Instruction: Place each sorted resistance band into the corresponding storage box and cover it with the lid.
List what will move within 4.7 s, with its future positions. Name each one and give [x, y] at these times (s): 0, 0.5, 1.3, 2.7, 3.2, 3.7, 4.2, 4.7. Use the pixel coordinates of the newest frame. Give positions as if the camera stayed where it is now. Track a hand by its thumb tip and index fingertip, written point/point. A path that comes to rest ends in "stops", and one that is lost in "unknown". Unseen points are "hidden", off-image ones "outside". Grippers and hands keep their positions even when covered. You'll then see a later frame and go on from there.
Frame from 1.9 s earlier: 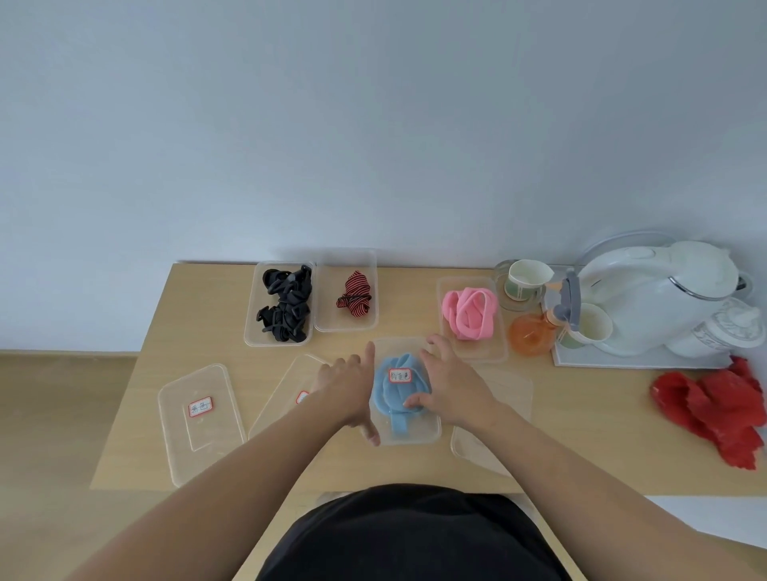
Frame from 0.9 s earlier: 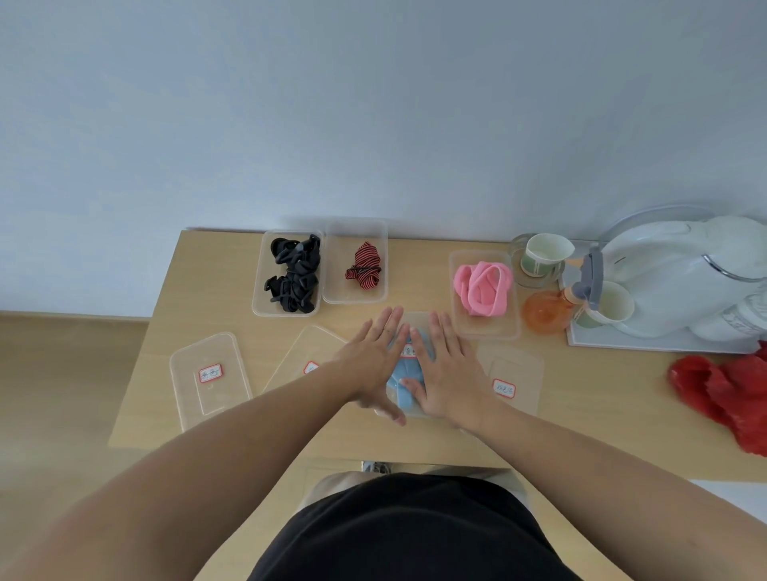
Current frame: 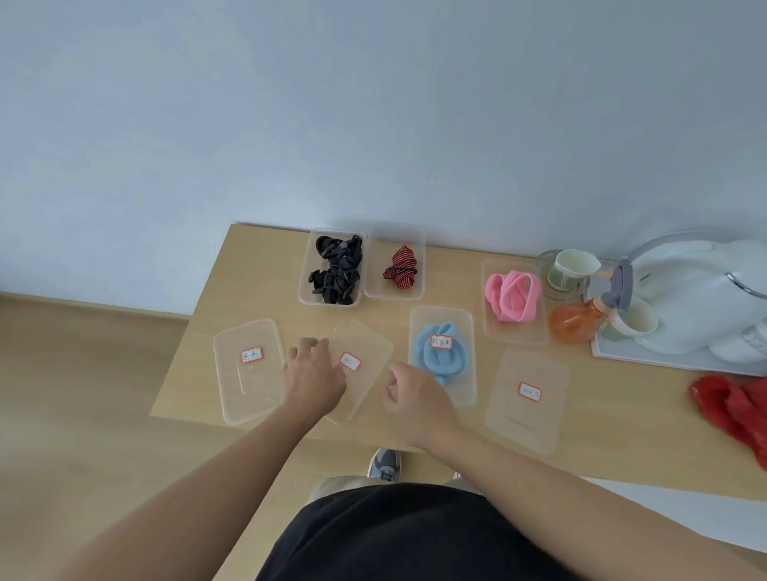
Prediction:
clear labeled lid: [349, 369] [348, 375] [430, 292] [408, 269] stops
clear box of red striped bands: [395, 262] [395, 262] [395, 262] [395, 262] [410, 264] [412, 272] stops
left hand: [334, 366]/[324, 347] [315, 363]/[321, 360] [383, 288]/[386, 299] [413, 320]/[404, 260] [417, 317]/[410, 258] [390, 275]/[390, 262] [377, 274]/[385, 276] [412, 273]/[397, 239]
right hand: [386, 387]/[394, 396] [375, 372]/[381, 376] [453, 289]/[470, 276] [429, 265]/[438, 248] [436, 271]/[438, 253] [443, 274]/[444, 262] [445, 276]/[445, 268] [411, 259]/[426, 238]

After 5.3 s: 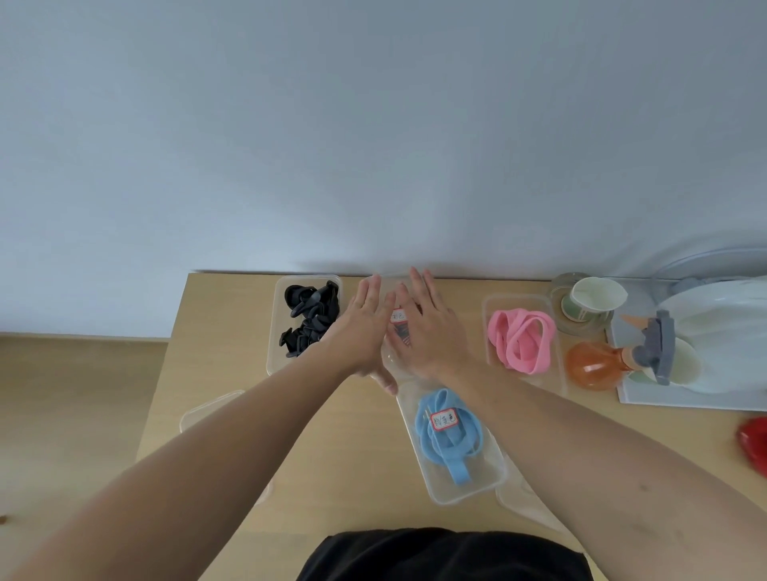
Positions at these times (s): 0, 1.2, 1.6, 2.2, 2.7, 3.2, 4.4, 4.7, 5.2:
clear labeled lid: [395, 327] [407, 319] [401, 323] [413, 322] stops
clear box of red striped bands: [395, 331] [406, 326] [402, 328] [414, 326] stops
clear labeled lid: [216, 419] [216, 419] [216, 419] [232, 445] [233, 393] [320, 325] stops
left hand: [399, 391]/[390, 282] [388, 362]/[381, 329] [384, 361]/[375, 361] [195, 463]/[198, 466] [176, 402]/[174, 400] [276, 317]/[269, 300] [286, 308]/[277, 301] [283, 313]/[287, 314] [287, 303]/[275, 276]
right hand: [386, 325]/[404, 282] [399, 345]/[421, 318] [419, 362]/[434, 330] [247, 461]/[267, 447] [238, 387]/[237, 381] [299, 304]/[342, 288] [314, 291]/[348, 265] [314, 294]/[345, 268] [316, 298]/[341, 271]

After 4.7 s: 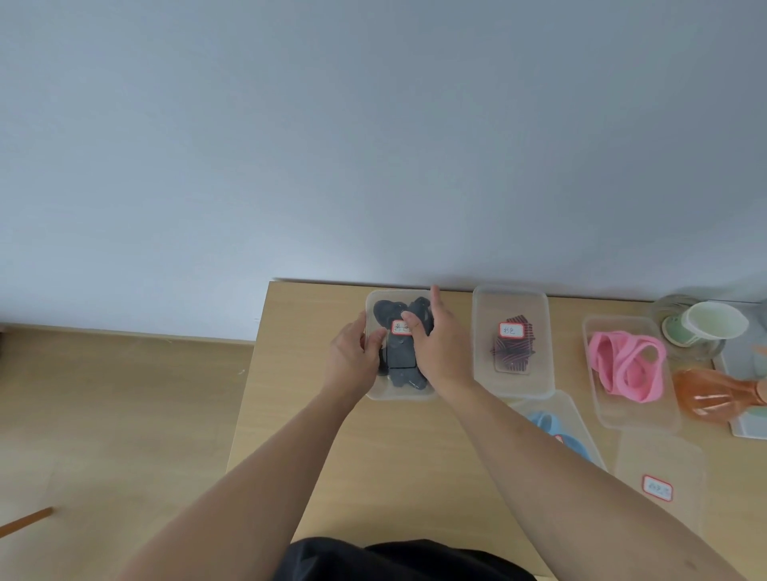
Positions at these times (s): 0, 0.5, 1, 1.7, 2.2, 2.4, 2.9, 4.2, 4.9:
clear box of blue bands: [557, 438] [557, 438] [557, 438] [557, 438] [557, 438] [557, 438] [557, 438] [543, 451] [532, 442]
clear labeled lid: [562, 440] [562, 440] [562, 440] [562, 440] [562, 440] [562, 440] [562, 440] [546, 451] [532, 438]
clear labeled lid: [513, 340] [513, 340] [513, 340] [513, 340] [513, 340] [513, 340] [513, 340] [513, 340] [465, 334]
clear box of red striped bands: [513, 345] [513, 345] [513, 345] [513, 345] [513, 345] [513, 345] [513, 345] [513, 345] [465, 338]
clear labeled lid: [401, 341] [398, 341] [404, 342] [402, 343] [404, 343] [403, 345] [402, 345] [401, 351] [382, 349]
clear box of black bands: [401, 346] [398, 346] [404, 347] [403, 348] [404, 348] [403, 350] [402, 350] [401, 355] [384, 353]
left hand: [378, 328]/[379, 329] [382, 318]/[366, 289] [415, 335]/[400, 299] [431, 363]/[416, 305] [433, 366]/[425, 309] [429, 369]/[428, 316] [431, 402]/[426, 320] [443, 410]/[438, 355] [454, 394]/[475, 366]
right hand: [411, 310]/[438, 283] [410, 313]/[433, 286] [422, 314]/[431, 292] [437, 330]/[434, 345] [437, 333]/[436, 309] [434, 338]/[434, 311] [429, 384]/[422, 363] [561, 457]/[581, 443] [531, 476]/[573, 421]

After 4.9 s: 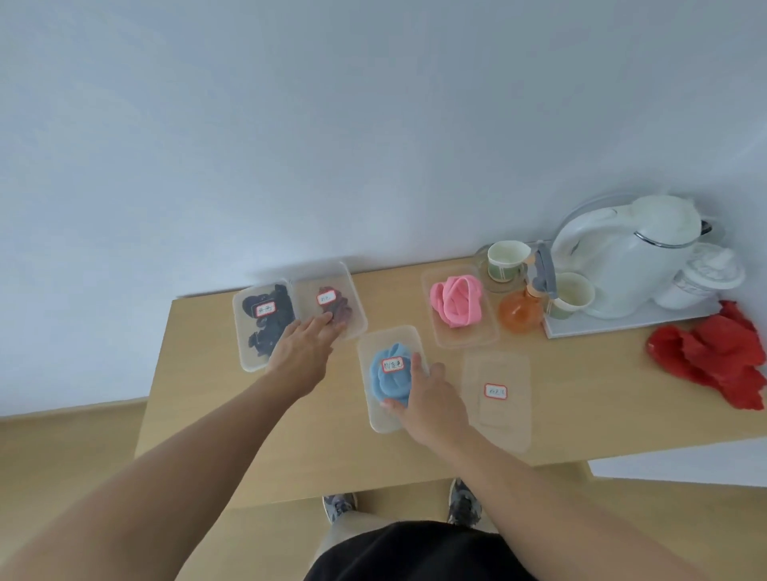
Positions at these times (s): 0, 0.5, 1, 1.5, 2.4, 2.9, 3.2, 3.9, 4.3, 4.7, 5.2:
clear box of blue bands: [394, 379] [370, 331] stops
clear labeled lid: [394, 375] [371, 328] stops
clear labeled lid: [328, 303] [311, 313] stops
clear box of red striped bands: [330, 307] [312, 315] stops
clear labeled lid: [496, 400] [496, 400] [492, 397] [505, 404] [458, 350] [448, 346] [448, 344] [454, 348] stops
clear box of pink bands: [459, 305] [459, 305] [459, 305] [459, 305] [452, 341] [446, 341] [445, 341] [451, 346] stops
left hand: [322, 351]/[337, 325] [310, 377]/[319, 347] [454, 399]/[462, 395] [485, 417]/[486, 420] [433, 388]/[436, 378] [439, 350]/[418, 323] [467, 356]/[417, 321] [472, 389]/[429, 330] [465, 394]/[447, 319] [481, 400]/[454, 312] [506, 378]/[459, 314]
right hand: [383, 398]/[417, 351] [371, 358]/[380, 336] [508, 392]/[532, 395] [539, 381]/[533, 400] [464, 313]/[487, 295] [453, 313]/[474, 292] [454, 314]/[467, 291] [457, 312]/[464, 294] [470, 304]/[464, 295] [469, 304]/[461, 295] [445, 338]/[446, 304]

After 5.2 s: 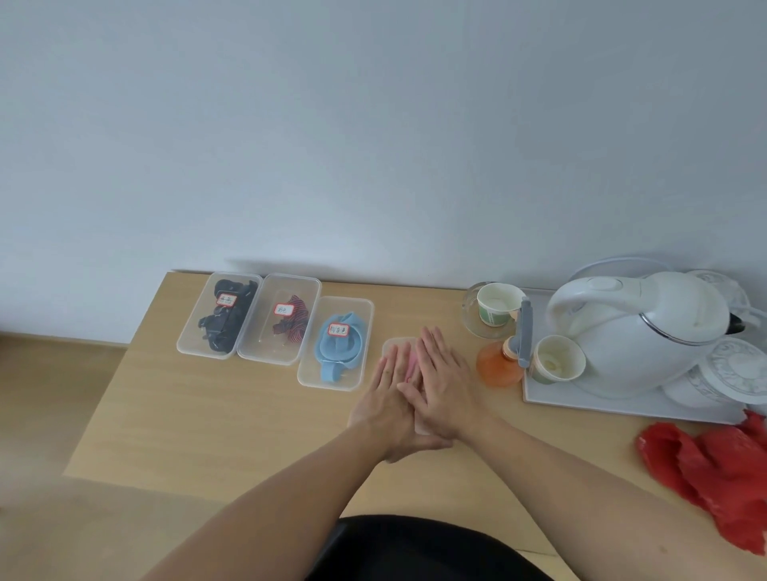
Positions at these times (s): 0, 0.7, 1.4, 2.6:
left hand: [455, 438]/[425, 353] [434, 446]/[421, 345] [431, 439]/[401, 368] [401, 433]/[408, 346]
right hand: [405, 376]/[420, 337] [406, 406]/[429, 353] [403, 404]/[427, 359] [388, 409]/[422, 351]

